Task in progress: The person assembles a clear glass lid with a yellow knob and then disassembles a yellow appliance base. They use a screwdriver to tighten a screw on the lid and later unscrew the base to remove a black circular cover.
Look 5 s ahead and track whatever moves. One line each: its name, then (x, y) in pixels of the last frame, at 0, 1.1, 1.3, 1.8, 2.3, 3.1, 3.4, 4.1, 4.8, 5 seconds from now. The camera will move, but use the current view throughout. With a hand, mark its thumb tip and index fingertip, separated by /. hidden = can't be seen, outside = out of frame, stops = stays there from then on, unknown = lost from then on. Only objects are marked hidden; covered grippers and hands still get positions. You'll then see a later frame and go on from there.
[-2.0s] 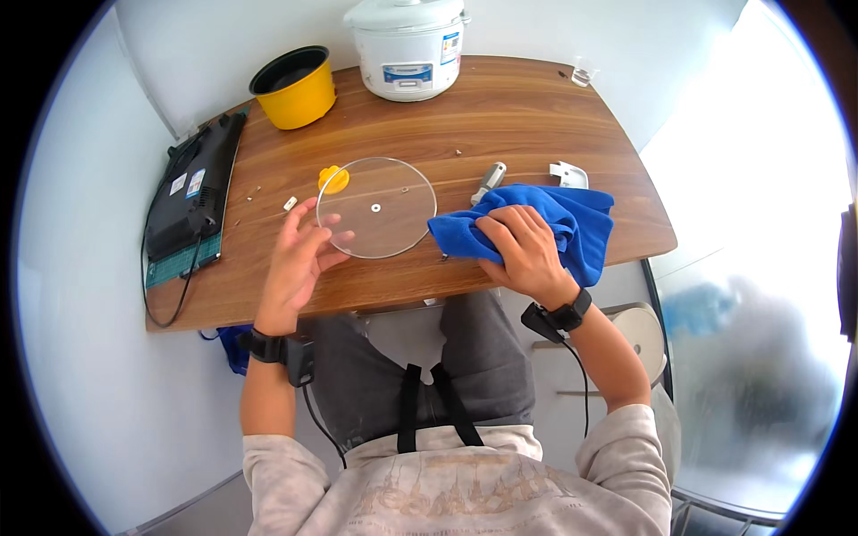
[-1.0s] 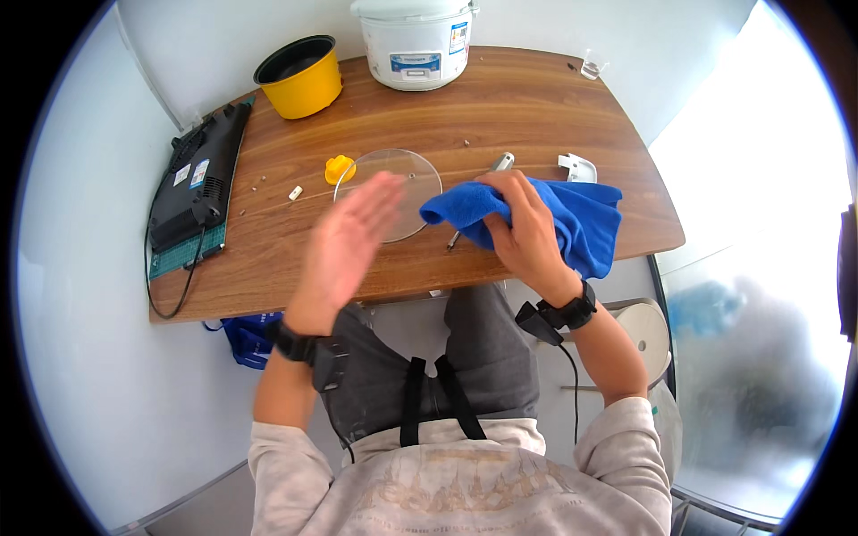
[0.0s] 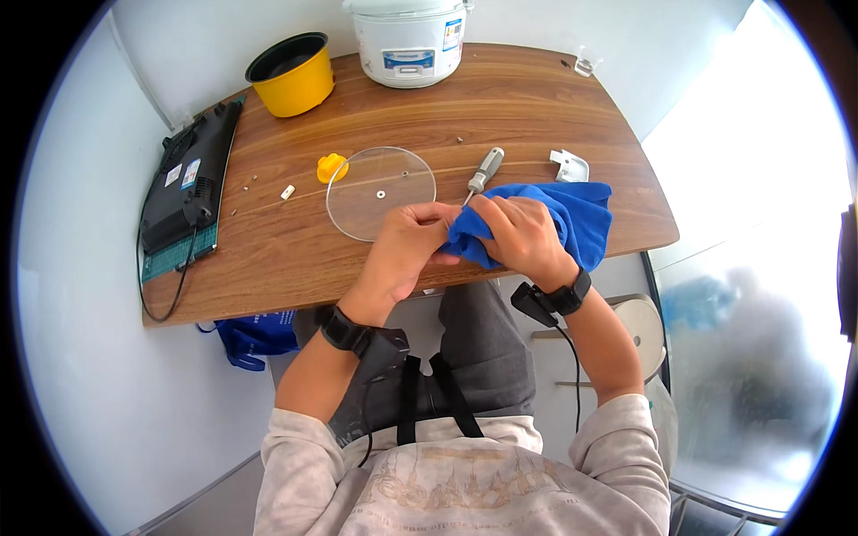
clear glass lid: (381, 194) (381, 194) (381, 194) (378, 196) (373, 167) (381, 93) (358, 119) (344, 136) stops
blue cloth: (559, 218) (625, 171) (613, 178) stops
yellow lid knob: (332, 167) (332, 167) (332, 167) (332, 168) (321, 159) (331, 143) (340, 137) (336, 133) stops
left hand: (462, 214)/(467, 213) (318, 178)/(314, 171) (322, 155)/(319, 144) (337, 168)/(337, 160) (319, 155)/(321, 151) (321, 143)/(332, 136) (326, 142)/(337, 134) (286, 126)/(332, 127) (293, 137)/(336, 125) (295, 139)/(339, 125)
right hand: (470, 226)/(475, 209) (548, 146)/(538, 122) (469, 167)/(457, 150) (412, 234)/(398, 215) (424, 194)/(410, 178) (417, 112)/(412, 102) (399, 148)/(392, 131) (394, 171)/(362, 149) (389, 178)/(360, 160) (390, 178)/(359, 161)

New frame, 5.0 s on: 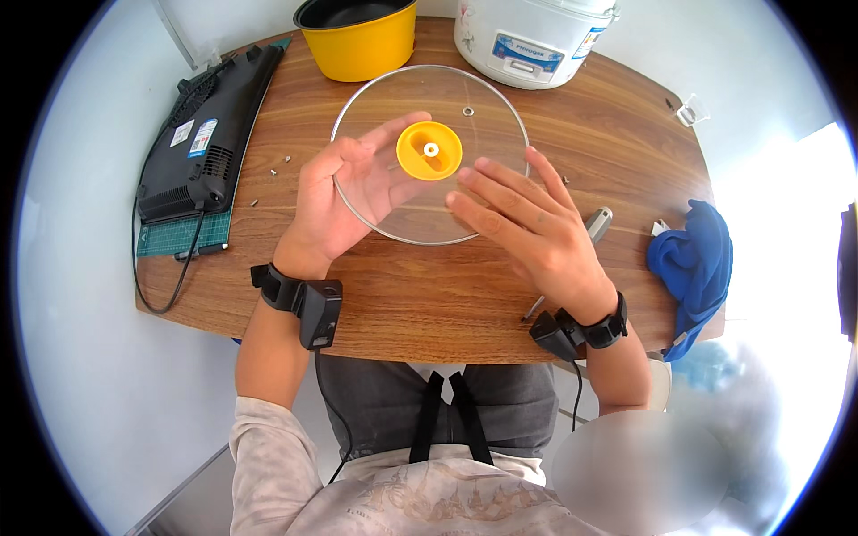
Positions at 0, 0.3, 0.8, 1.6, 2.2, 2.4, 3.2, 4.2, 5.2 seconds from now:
clear glass lid: (430, 153) (430, 154) (431, 157) (424, 152) (436, 163) (439, 165) (467, 205) (467, 209) (473, 195)
yellow lid knob: (429, 150) (430, 151) (431, 153) (426, 151) (437, 161) (440, 164) (468, 202) (468, 207) (468, 200)
small metal screw: (566, 180) (566, 180) (566, 180) hidden hidden hidden hidden (472, 209) hidden
left hand: (362, 136)/(424, 120) (361, 139)/(426, 121) (360, 143)/(427, 123) (360, 138)/(420, 123) (370, 148)/(437, 132) (376, 151)/(439, 134) (416, 177)/(475, 169) (424, 181)/(479, 176) (435, 180)/(479, 172)
right hand: (489, 227)/(456, 197) (492, 227)/(456, 197) (503, 227)/(462, 199) (571, 188)/(563, 181) (567, 175)/(567, 171) (572, 164)/(571, 164) (503, 220)/(495, 203) (498, 222)/(490, 206) (484, 200)/(483, 196)

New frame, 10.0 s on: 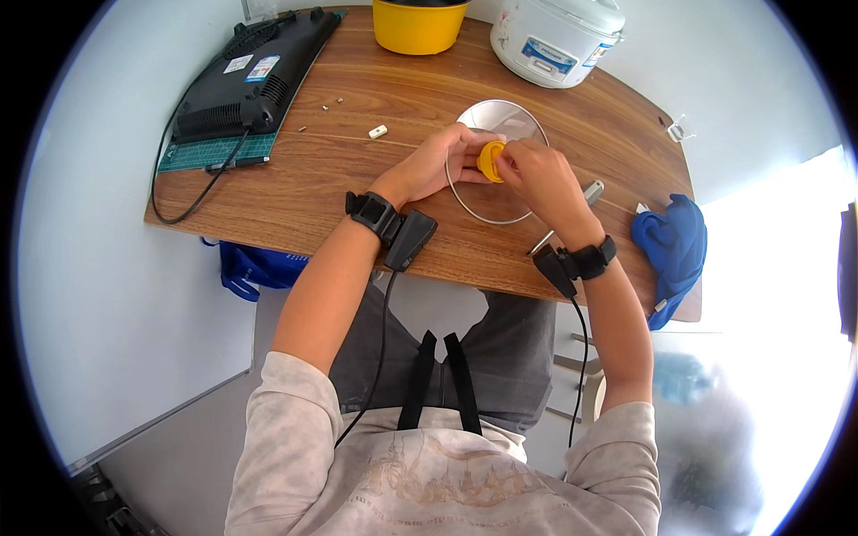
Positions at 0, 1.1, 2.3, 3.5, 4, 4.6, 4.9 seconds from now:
grey-handled screwdriver: (587, 200) (587, 200) (573, 209) (587, 138) (580, 127) stops
right hand: (502, 159)/(509, 162) (508, 164)/(508, 159) (580, 183)/(602, 181) (604, 117)/(621, 89) (601, 118)/(628, 94) (602, 125)/(627, 101) (603, 126)/(629, 102)

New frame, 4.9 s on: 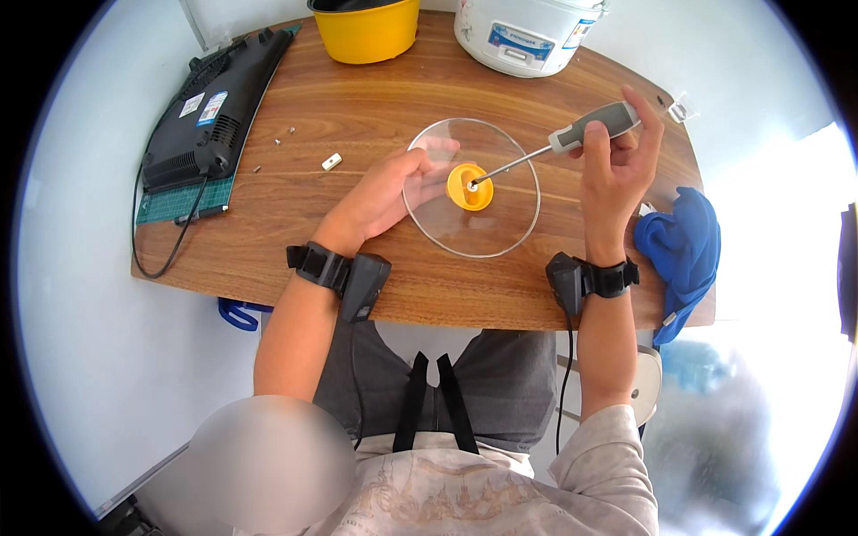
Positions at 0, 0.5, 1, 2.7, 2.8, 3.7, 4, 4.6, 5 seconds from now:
grey-handled screwdriver: (559, 142) (555, 144) (556, 149) (544, 152) (539, 153) (523, 153) (521, 153) (513, 153) (504, 157)
right hand: (590, 123)/(621, 90) (581, 125)/(617, 90) (580, 131)/(618, 94) (611, 125)/(616, 84) (607, 124)/(612, 82) (607, 131)/(579, 90) (607, 136)/(575, 99) (586, 129)/(573, 102) (553, 126)/(571, 108)

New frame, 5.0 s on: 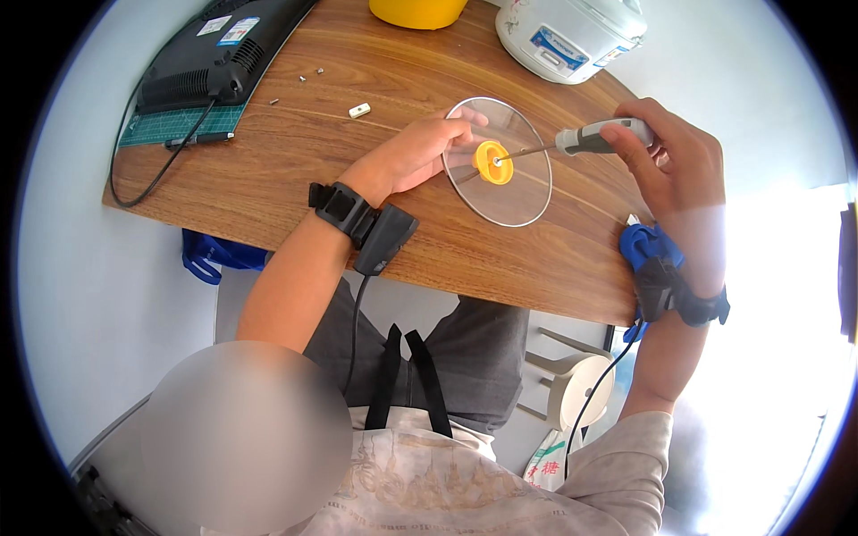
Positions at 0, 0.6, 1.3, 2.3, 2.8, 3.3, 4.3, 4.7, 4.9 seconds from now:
right hand: (604, 129)/(618, 119) (595, 124)/(613, 118) (598, 138)/(607, 111) (579, 127)/(579, 96) (590, 119)/(599, 103) (592, 113)/(623, 130) (591, 129)/(612, 125) (609, 134)/(629, 136) (611, 144)/(621, 127)

